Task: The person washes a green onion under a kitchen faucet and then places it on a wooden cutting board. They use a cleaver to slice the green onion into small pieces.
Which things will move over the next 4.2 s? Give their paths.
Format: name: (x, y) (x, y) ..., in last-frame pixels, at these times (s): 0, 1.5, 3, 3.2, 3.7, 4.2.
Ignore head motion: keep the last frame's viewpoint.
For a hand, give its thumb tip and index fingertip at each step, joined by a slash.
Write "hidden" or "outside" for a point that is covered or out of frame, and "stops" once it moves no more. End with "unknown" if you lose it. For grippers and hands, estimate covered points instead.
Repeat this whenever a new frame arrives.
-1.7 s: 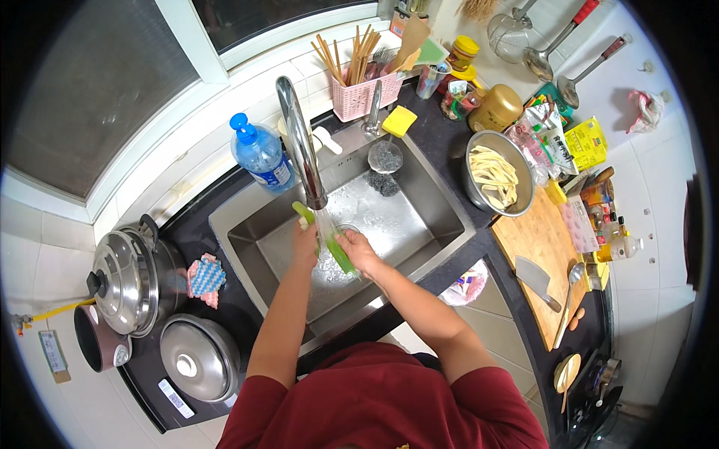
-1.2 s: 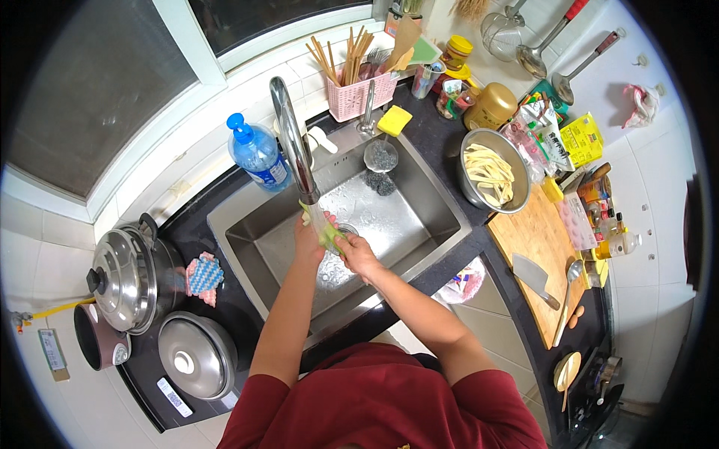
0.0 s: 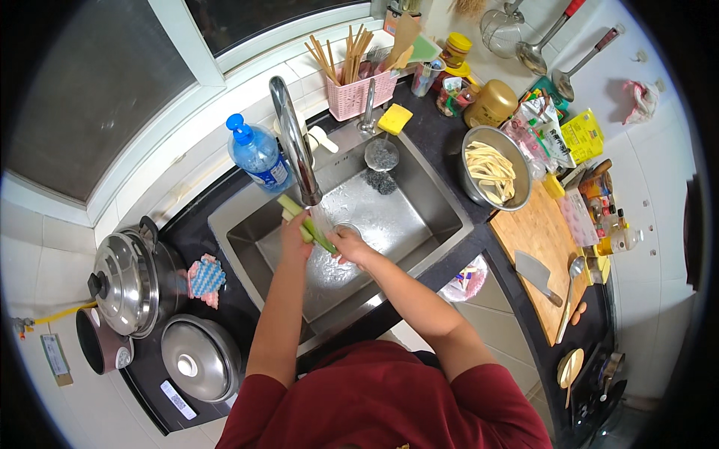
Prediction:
leafy green onion: (308, 226) (322, 250) (332, 249) (334, 248) (322, 240) (307, 241)
white green onion stalk: (290, 217) (308, 227) (318, 235) (322, 235) (312, 228) hidden
left hand: (303, 214)/(299, 208) (322, 230)/(318, 220) (337, 238)/(333, 232) (340, 242)/(336, 235) (329, 235)/(325, 227) (329, 239)/(324, 228)
right hand: (325, 230)/(328, 241) (329, 243)/(334, 233) (334, 172)/(347, 158) (325, 157)/(339, 145) (319, 136)/(327, 127) (405, 235)/(403, 224)

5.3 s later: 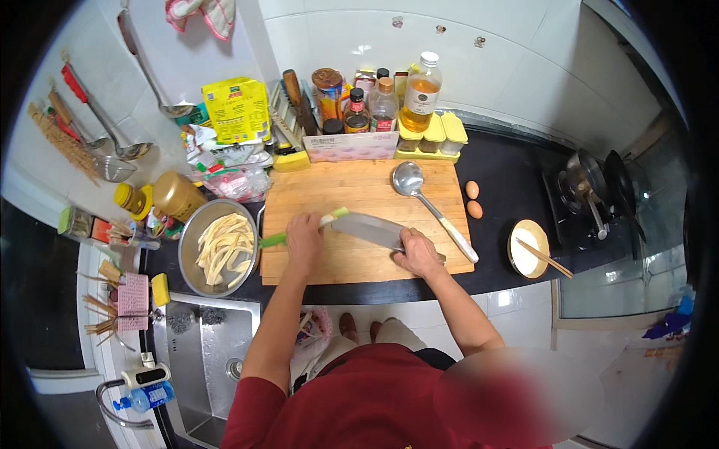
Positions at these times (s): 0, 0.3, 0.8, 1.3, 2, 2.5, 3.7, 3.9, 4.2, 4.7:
leafy green onion: (303, 229) (315, 215) stops
white green onion stalk: (324, 221) (335, 214) (345, 223) (374, 246) (379, 242) (382, 244) (377, 238) (378, 244) (371, 242) (367, 249)
cleaver with wooden handle: (380, 232) (382, 224) (393, 218) (395, 219) (397, 235) (393, 234) (406, 226) (408, 226) (403, 229) (398, 234)
left hand: (321, 229)/(319, 221) (335, 220)/(330, 204) (341, 227)/(340, 221) (374, 249)/(374, 243) (379, 247)/(380, 241) (380, 250)/(381, 242) (376, 246)/(375, 236) (375, 250)/(375, 240) (368, 250)/(368, 242) (368, 244)/(363, 236)
right hand: (400, 254)/(404, 241) (398, 249)/(407, 234) (417, 240)/(420, 231) (422, 242)/(420, 236) (426, 260)/(426, 259) (419, 254)/(418, 255) (423, 252)/(428, 252) (425, 252)/(431, 252) (423, 254)/(428, 253) (417, 258)/(423, 258)

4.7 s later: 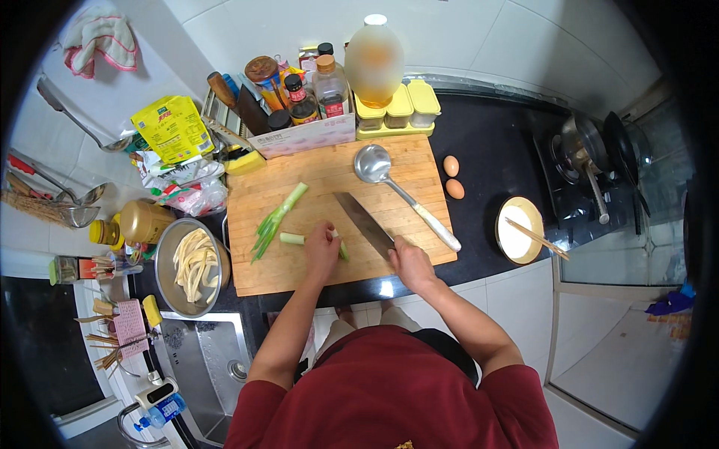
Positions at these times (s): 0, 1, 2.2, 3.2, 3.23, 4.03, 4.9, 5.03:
white green onion stalk: (338, 244) (345, 250) (343, 239) (321, 236) (322, 236) (342, 247) stops
cleaver with wooden handle: (367, 227) (373, 231) (354, 236) (362, 232) (365, 230) (374, 243) stops
left hand: (338, 239)/(333, 230) (341, 246)/(346, 239) (348, 246)/(339, 247) (321, 232)/(317, 224) (323, 231)/(319, 222) (343, 231)/(342, 225) (350, 232)/(345, 224) (351, 232)/(346, 225)
right hand: (392, 251)/(399, 250) (398, 255)/(404, 253) (387, 264)/(386, 259) (400, 253)/(401, 249) (403, 254)/(404, 250) (389, 266)/(389, 265) stops

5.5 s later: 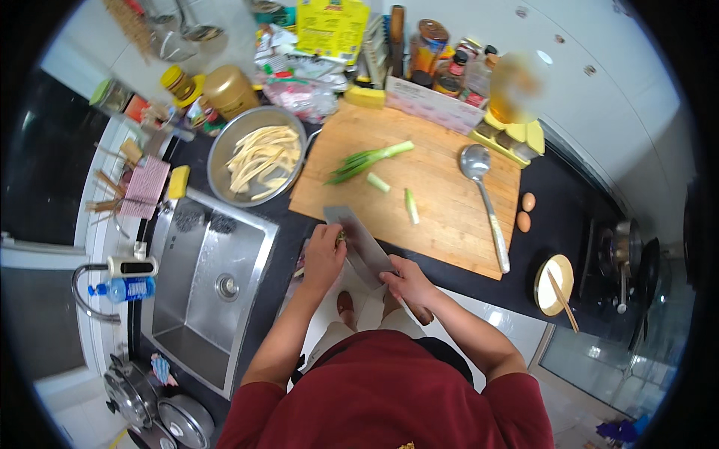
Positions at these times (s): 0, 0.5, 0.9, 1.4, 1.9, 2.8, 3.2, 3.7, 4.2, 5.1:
short green onion piece: (379, 182) (379, 182) (379, 182) (379, 182) (375, 184) (402, 159) (405, 159) (417, 208) stops
cleaver with wooden handle: (362, 247) (344, 259) (390, 237) (366, 227) (422, 223) (416, 212) (431, 225) (441, 212) (429, 213) (419, 196)
left hand: (341, 244)/(340, 231) (317, 268)/(316, 260) (328, 253)/(329, 240) (330, 257)/(318, 234) (367, 197)/(376, 181) (368, 161)/(372, 147) (404, 163)/(408, 158) (411, 216)/(416, 209) stops
right hand: (382, 275)/(384, 274) (365, 284)/(368, 278) (405, 269)/(409, 262) (393, 255)/(391, 253) (450, 245)/(452, 242) (437, 242)/(440, 241) (451, 256)/(455, 255) (463, 248)/(464, 248) (454, 244)/(452, 240) (441, 230)/(442, 219)

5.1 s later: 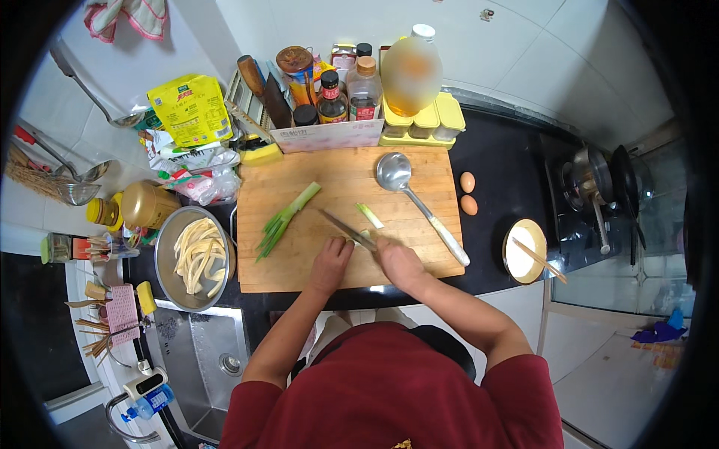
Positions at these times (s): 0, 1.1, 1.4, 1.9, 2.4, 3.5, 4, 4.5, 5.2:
white green onion stalk: (370, 216) (370, 216) (370, 216) (370, 216) (370, 216) (369, 219) (332, 219) (352, 248) (356, 247)
cleaver with wooden handle: (351, 232) (355, 246) (341, 240) (365, 238) (356, 249) (359, 270) (378, 230) (371, 245) (357, 245)
left hand: (346, 256)/(350, 246) (341, 258)/(345, 248) (341, 258)/(345, 248) (334, 253)/(335, 245) (340, 255)/(342, 248) (360, 214)/(368, 210) (321, 225)/(326, 219) (342, 252)/(346, 245) (348, 256)/(352, 248)
right hand: (385, 256)/(381, 244) (394, 268)/(392, 265) (377, 262)/(376, 259) (396, 268)/(398, 262) (395, 274)/(393, 270) (390, 287)/(389, 284) (407, 253)/(410, 250) (413, 266)/(409, 259) (393, 267)/(391, 262)

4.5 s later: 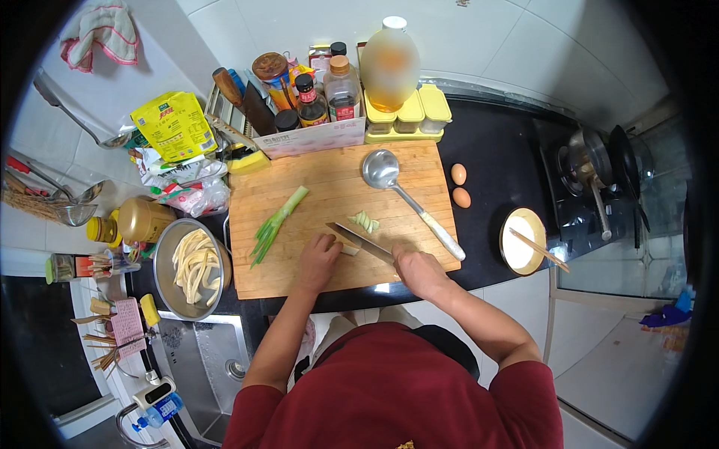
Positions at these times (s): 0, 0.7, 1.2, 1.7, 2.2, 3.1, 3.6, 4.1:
cleaver with wooden handle: (363, 244) (350, 245) (358, 246) (350, 243) (347, 236) (343, 250) (349, 236) (367, 236)
right hand: (407, 263)/(403, 256) (387, 264)/(385, 260) (397, 266)/(395, 261) (391, 264)/(389, 258) (386, 259)/(385, 253) (384, 270)/(382, 265) (375, 263)/(382, 256) (394, 264)/(401, 261)

